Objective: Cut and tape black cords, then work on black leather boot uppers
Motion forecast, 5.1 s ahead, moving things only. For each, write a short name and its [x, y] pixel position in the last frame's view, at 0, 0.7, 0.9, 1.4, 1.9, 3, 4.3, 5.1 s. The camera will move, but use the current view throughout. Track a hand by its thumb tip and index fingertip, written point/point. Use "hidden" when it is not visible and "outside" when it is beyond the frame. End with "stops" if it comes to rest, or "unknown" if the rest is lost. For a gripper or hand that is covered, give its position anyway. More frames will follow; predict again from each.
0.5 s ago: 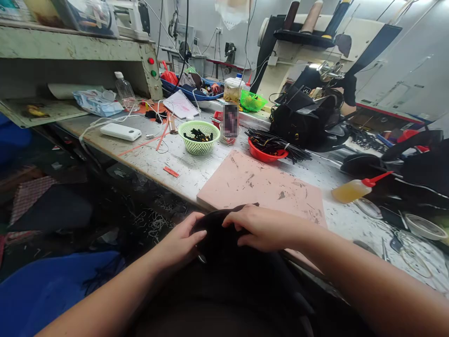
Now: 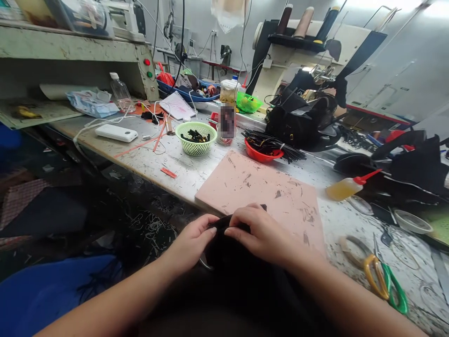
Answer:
black leather boot upper: [239, 267] [238, 270] [238, 269] [234, 273] [237, 266] [239, 268] [249, 257] [244, 253]
left hand: [219, 229]/[226, 225] [224, 234]/[228, 230] [222, 234]/[227, 232] [223, 232]/[225, 240] [224, 227]/[223, 237] [231, 235]/[233, 236] [237, 223]/[242, 222] [238, 228]/[246, 223]
right hand: [226, 230]/[232, 235] [230, 228]/[234, 235] [229, 227]/[234, 235] [229, 229]/[232, 237] [238, 223]/[239, 229] [245, 222]/[246, 228] [263, 210]/[264, 197] [242, 207]/[244, 211]

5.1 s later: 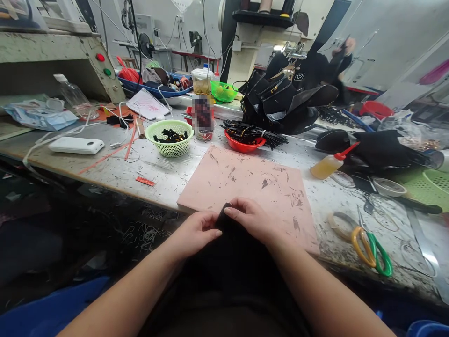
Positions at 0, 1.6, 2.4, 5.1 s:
black leather boot upper: [233, 260] [250, 267] [255, 232] [308, 226]
left hand: [224, 234]/[232, 226] [222, 242]/[234, 240] [253, 251]/[247, 214] [250, 261]/[246, 231]
right hand: [225, 210]/[229, 212] [293, 253]/[294, 271] [311, 245]/[292, 240] [270, 312]/[281, 323]

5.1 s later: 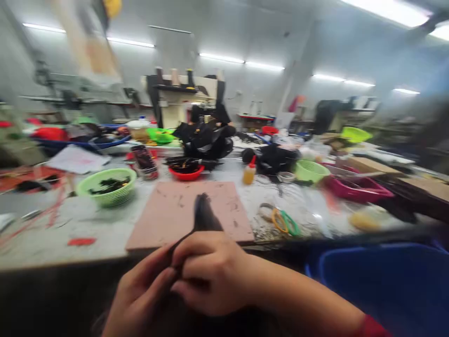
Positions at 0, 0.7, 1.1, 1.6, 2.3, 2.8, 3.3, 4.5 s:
black leather boot upper: [205, 227] [172, 315] [181, 312] [185, 299] [186, 301] [186, 302] [171, 303] [173, 286]
left hand: [170, 268]/[173, 249] [165, 264]/[170, 255] [160, 264]/[164, 262] [157, 258]/[160, 253] [160, 262]/[165, 252] [158, 263]/[155, 272] [159, 267]/[176, 249] [163, 258]/[178, 240]
right hand: [170, 289]/[182, 295] [169, 267]/[177, 282] [170, 271]/[180, 272] [180, 249]/[190, 255] [183, 255]/[193, 254] [181, 250]/[188, 250] [176, 253]/[177, 250] [177, 234]/[183, 238]

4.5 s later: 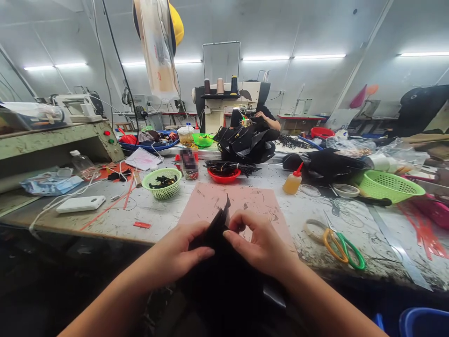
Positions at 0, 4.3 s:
black leather boot upper: [224, 279] [335, 322]
left hand: [215, 251]/[226, 237] [292, 243]/[304, 236]

